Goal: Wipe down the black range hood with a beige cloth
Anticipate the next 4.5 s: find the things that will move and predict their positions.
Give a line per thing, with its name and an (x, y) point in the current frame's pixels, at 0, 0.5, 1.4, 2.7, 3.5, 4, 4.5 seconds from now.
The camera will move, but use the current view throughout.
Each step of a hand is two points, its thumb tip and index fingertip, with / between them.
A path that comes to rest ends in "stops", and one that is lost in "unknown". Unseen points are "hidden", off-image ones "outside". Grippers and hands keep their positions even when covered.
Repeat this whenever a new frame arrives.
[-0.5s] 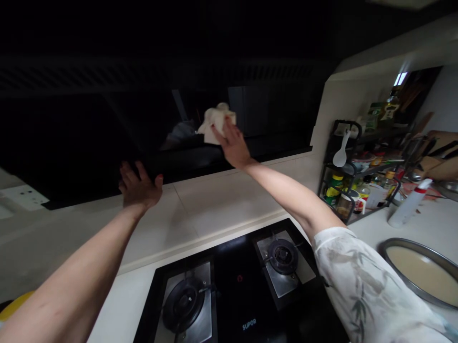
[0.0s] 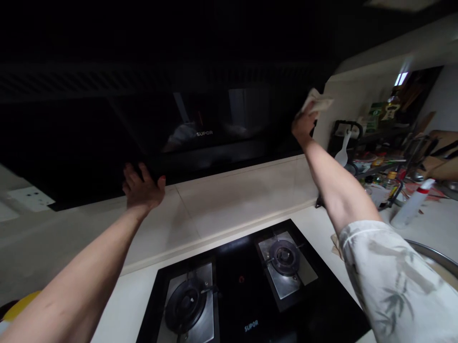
beige cloth: (315, 103) (221, 134) (262, 80) (307, 84) (316, 65) (185, 76) (347, 43)
right hand: (298, 115)/(308, 104) (227, 149)/(215, 138) (247, 104)/(254, 83) (301, 101)/(299, 90) (281, 84)/(292, 66) (189, 74)/(187, 74) (351, 41)/(332, 44)

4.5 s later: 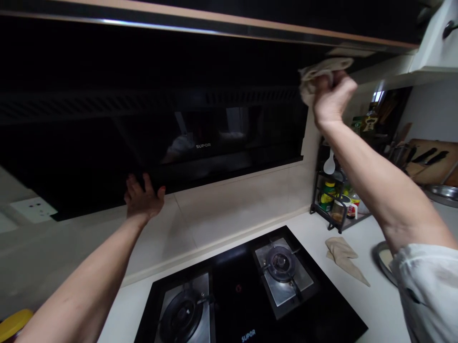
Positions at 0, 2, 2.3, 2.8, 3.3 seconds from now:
beige cloth: (321, 74) hidden (312, 71) (268, 73) (320, 123)

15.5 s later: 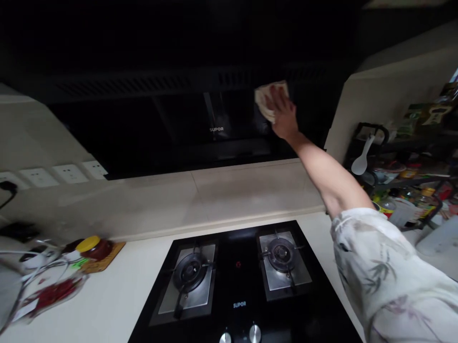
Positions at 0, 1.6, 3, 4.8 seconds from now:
beige cloth: (270, 99) (335, 120) (246, 159) (215, 145)
right hand: (269, 117)/(264, 101) (325, 122)/(329, 119) (244, 173)/(240, 157) (220, 149)/(218, 141)

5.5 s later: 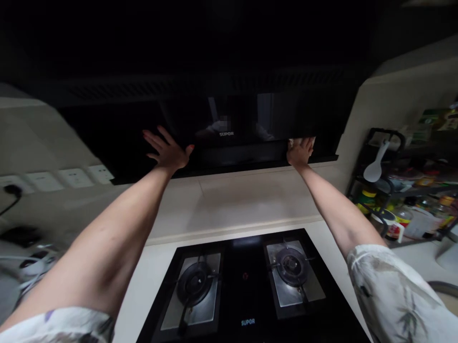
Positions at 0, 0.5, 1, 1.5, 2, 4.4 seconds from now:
beige cloth: (299, 145) (231, 152) (165, 163) (193, 171) (222, 160) (131, 161)
left hand: (192, 148)/(156, 127) (174, 195)/(152, 179) (153, 195)/(137, 176) (152, 200)/(140, 176) (150, 200)/(141, 176) (154, 204)/(147, 177)
right hand: (290, 142)/(295, 137) (220, 161)/(221, 147) (161, 178)/(158, 166) (204, 183)/(189, 175) (215, 175)/(219, 160) (125, 170)/(127, 159)

